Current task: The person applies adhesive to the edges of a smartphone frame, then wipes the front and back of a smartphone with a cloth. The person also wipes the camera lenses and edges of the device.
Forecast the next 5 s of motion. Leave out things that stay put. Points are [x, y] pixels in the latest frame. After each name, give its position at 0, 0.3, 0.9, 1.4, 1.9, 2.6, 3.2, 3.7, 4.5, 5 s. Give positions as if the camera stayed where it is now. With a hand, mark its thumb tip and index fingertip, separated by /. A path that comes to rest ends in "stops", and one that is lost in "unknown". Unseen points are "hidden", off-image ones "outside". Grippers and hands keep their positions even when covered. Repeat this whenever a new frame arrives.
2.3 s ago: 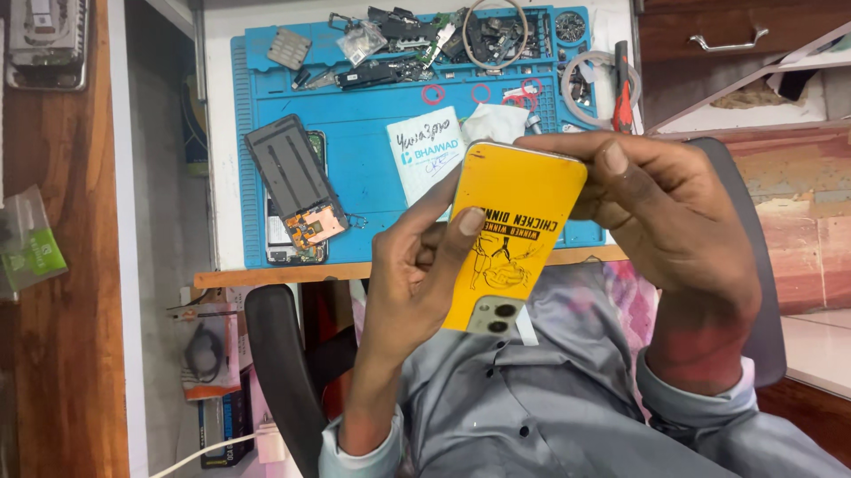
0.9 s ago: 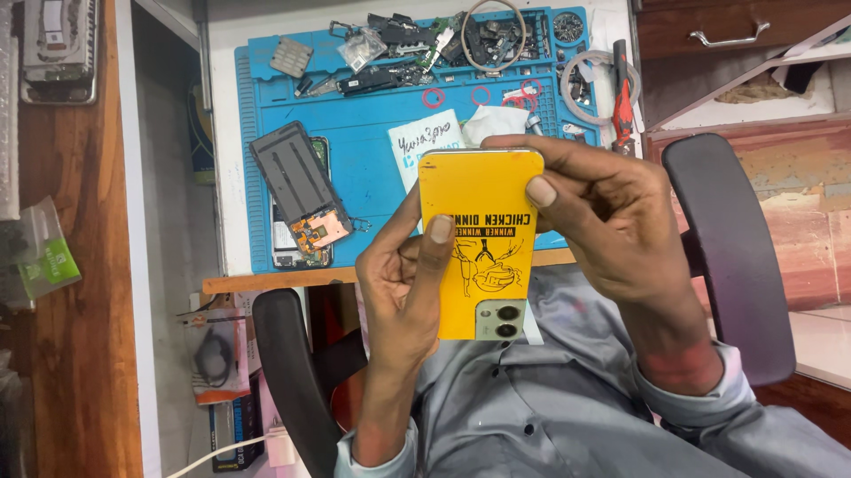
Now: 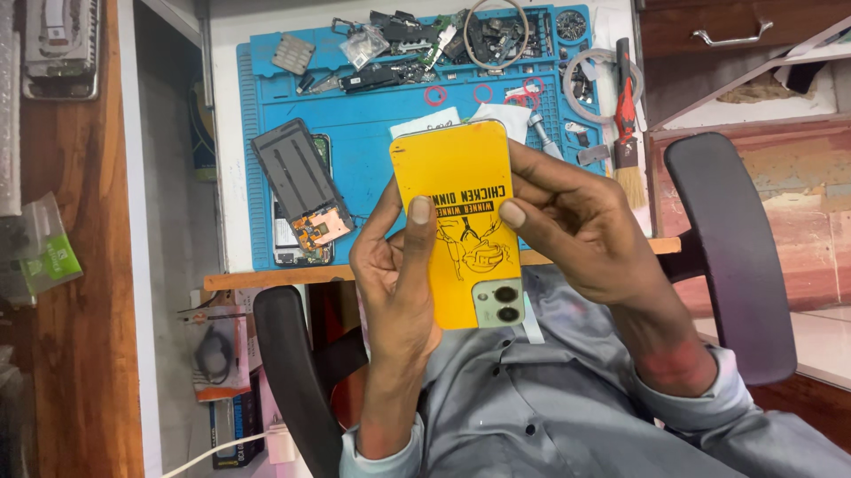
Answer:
smartphone with yellow back: [461, 226] [453, 223] [456, 214] [459, 209] [464, 210] [459, 229] [470, 245] [475, 268] [466, 305] [390, 284]
clear printed screen film: hidden hidden hidden hidden hidden hidden hidden hidden [469, 298] [392, 278]
left hand: [420, 206]/[427, 163] [410, 203]/[417, 161] [413, 194]/[420, 153] [480, 246]/[403, 150] [474, 263]/[396, 155] [495, 269]/[423, 164] [503, 286]/[434, 178] [504, 311]/[439, 221] [446, 312]/[458, 248] [389, 299]/[367, 232]
right hand: [507, 212]/[489, 140] [500, 231]/[475, 158] [513, 250]/[483, 164] [511, 245]/[489, 155] [522, 245]/[492, 154] [524, 246]/[506, 185] [521, 229]/[498, 201] [535, 232]/[504, 200] [498, 377]/[486, 379] [593, 182]/[534, 165]

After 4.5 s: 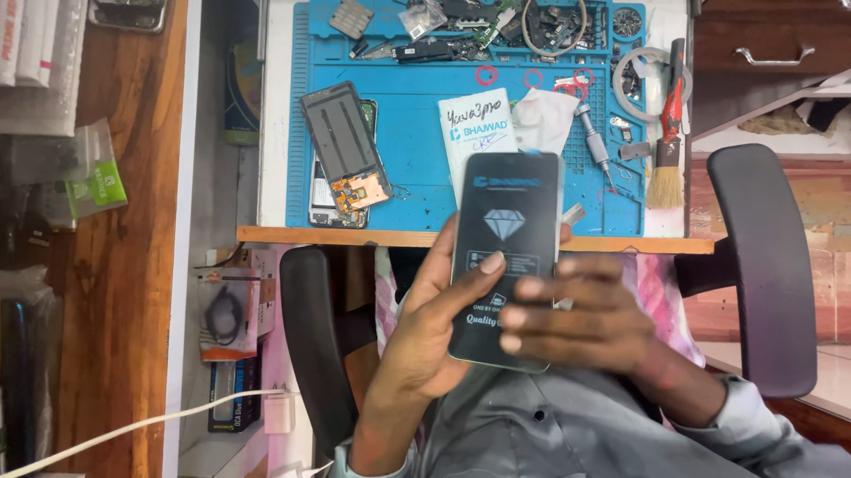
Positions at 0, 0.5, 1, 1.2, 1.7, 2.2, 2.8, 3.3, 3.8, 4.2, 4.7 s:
smartphone with yellow back: [505, 259] [432, 232] [455, 243] [450, 243] [488, 254] [505, 257] [496, 252] [334, 214] [340, 219] [355, 224] [410, 224]
clear printed screen film: [505, 256] [432, 235] [452, 247] [443, 247] [487, 259] [510, 262] [497, 267] [598, 321] [448, 185] [476, 162] [476, 162]
small white cloth: [544, 121] [544, 121] [544, 121] [544, 121] [544, 121] [544, 121] [544, 121] [544, 121] [544, 121] [544, 121] [532, 106]
left hand: [488, 260]/[502, 206] [433, 243]/[415, 182] [460, 263]/[435, 196] [457, 265]/[429, 198] [490, 281]/[465, 212] [501, 273]/[482, 198] [429, 233]/[494, 204] [276, 225]/[323, 166] [283, 225]/[328, 174] [300, 226]/[344, 176] [363, 214]/[406, 176]
right hand: [524, 336]/[515, 334] [629, 168]/[570, 149] [640, 136]/[588, 138] [638, 160]/[589, 169] [649, 143]/[590, 154] [579, 185]/[557, 158] [523, 220]/[528, 216] [704, 214]/[683, 226] [475, 94]/[479, 84] [502, 65]/[509, 48] [548, 90]/[555, 79]

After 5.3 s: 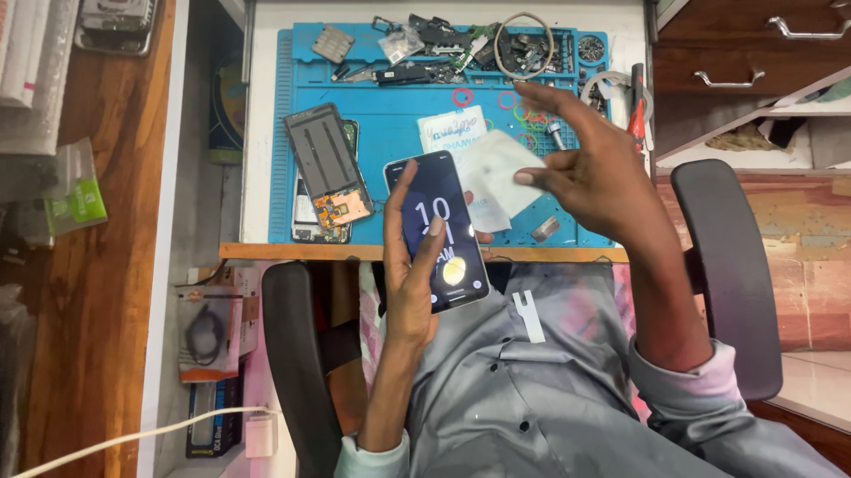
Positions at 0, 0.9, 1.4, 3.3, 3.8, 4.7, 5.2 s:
smartphone with yellow back: [437, 232] [422, 229] [398, 226] [341, 234] [352, 234] [418, 227] [445, 239]
small white cloth: [503, 175] [481, 238] [448, 232] [340, 202] [357, 201] [436, 230] [459, 260]
stained plastic bottle: hidden hidden outside outside outside [514, 116] [536, 165]
left hand: [440, 219]/[410, 163] [460, 236]/[461, 233] [437, 239]/[437, 243] [351, 231]/[355, 241] [363, 229]/[366, 240] [435, 239]/[437, 250] [445, 264]/[461, 271]
right hand: [518, 181]/[520, 96] [509, 234]/[494, 197] [470, 226]/[457, 221] outside outside [543, 83]/[503, 69] [574, 107]/[560, 87]

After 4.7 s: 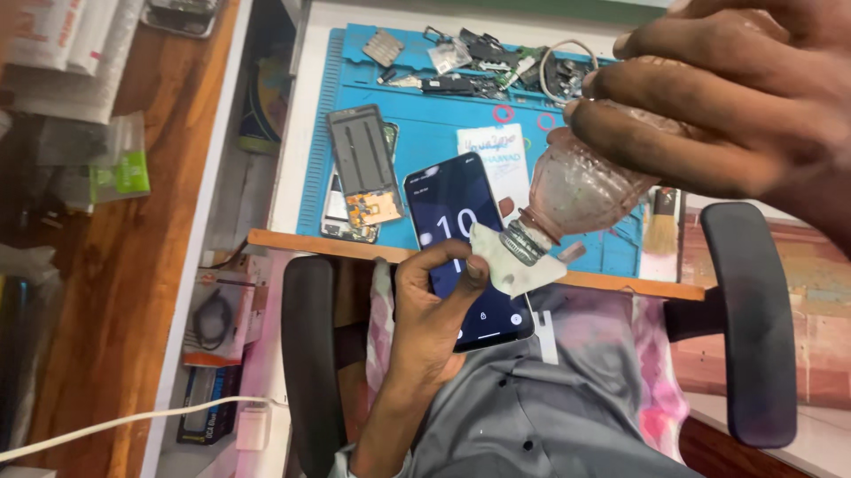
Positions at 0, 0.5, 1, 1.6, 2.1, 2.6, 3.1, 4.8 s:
smartphone with yellow back: [465, 250] [496, 265] [495, 261] [491, 261] [493, 263] [490, 264] [487, 265] [392, 238]
small white cloth: [512, 263] [541, 287] [541, 287] [537, 284] [539, 287] [538, 289] [534, 290] [441, 251]
stained plastic bottle: [605, 162] [631, 213] [645, 223] [623, 228] [626, 218] [618, 221] [617, 236] hidden
left hand: [483, 263]/[482, 273] [496, 290]/[507, 297] [496, 291]/[507, 292] [497, 288]/[504, 297] [497, 290]/[504, 296] [496, 292]/[506, 301] [493, 295]/[504, 305] [427, 255]/[434, 264]
right hand: [612, 124]/[578, 110] [644, 150]/[639, 132] [640, 165]/[652, 137] [635, 141]/[645, 132] [638, 127]/[644, 120] [633, 134]/[645, 137] [627, 154]/[638, 160] [385, 15]/outside

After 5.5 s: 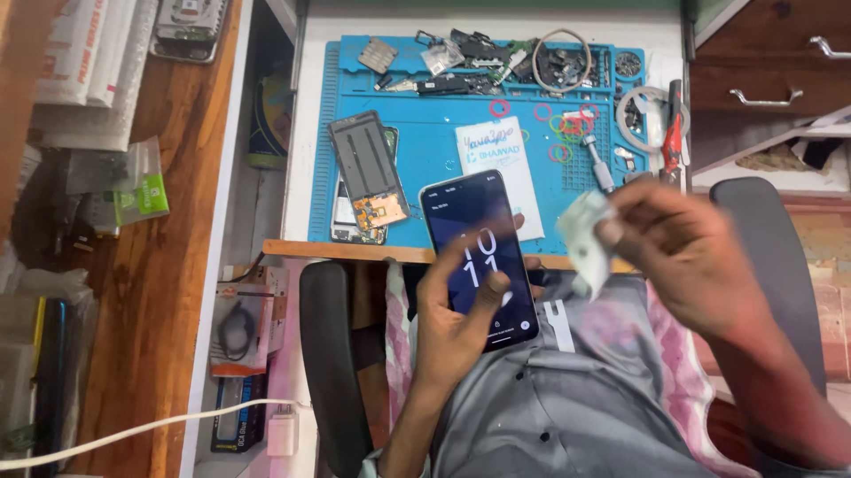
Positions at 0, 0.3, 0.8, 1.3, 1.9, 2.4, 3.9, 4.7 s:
smartphone with yellow back: [479, 260] [492, 267] [489, 264] [517, 287] [466, 270] [530, 286] [539, 280] [547, 322]
small white cloth: [586, 239] [524, 262] [536, 292] [549, 237] [521, 301] [579, 234] [591, 245] [598, 270]
left hand: [510, 276]/[488, 226] [497, 258]/[408, 199] [494, 266]/[444, 211] [498, 280]/[435, 225] [463, 267]/[409, 214] [523, 276]/[468, 214] [545, 282]/[501, 216] [577, 333]/[547, 230]
right hand: [600, 227]/[598, 221] [542, 287]/[545, 260] [555, 287]/[561, 268] [552, 266]/[569, 263] [514, 273]/[539, 276] [566, 241]/[581, 247] [596, 247]/[612, 232] [589, 280]/[591, 256]

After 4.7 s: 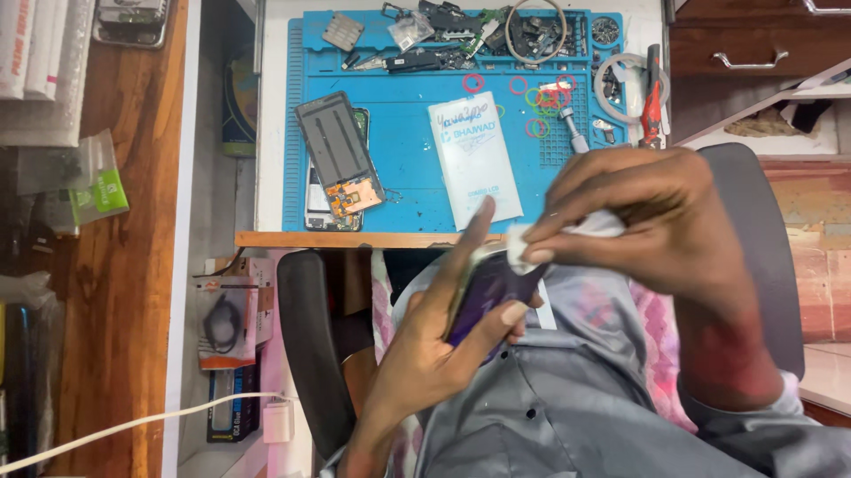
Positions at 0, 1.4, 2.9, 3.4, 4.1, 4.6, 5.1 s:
smartphone with yellow back: [492, 299] [526, 311] [508, 313] [516, 325] [514, 305] [517, 311] [554, 327]
small white cloth: [539, 243] [592, 208] [557, 245] [521, 276] [580, 198] [538, 224] [543, 195]
left hand: [522, 309]/[490, 205] [539, 314]/[495, 206] [449, 285]/[494, 206] [469, 304]/[472, 209] [454, 267]/[478, 189] [474, 273]/[494, 194] [480, 301]/[517, 207]
right hand: [530, 254]/[530, 229] [607, 212]/[607, 204] [547, 234]/[552, 208] [531, 246]/[532, 223] [596, 171]/[588, 165] [556, 233]/[549, 218] [567, 194]/[560, 177]

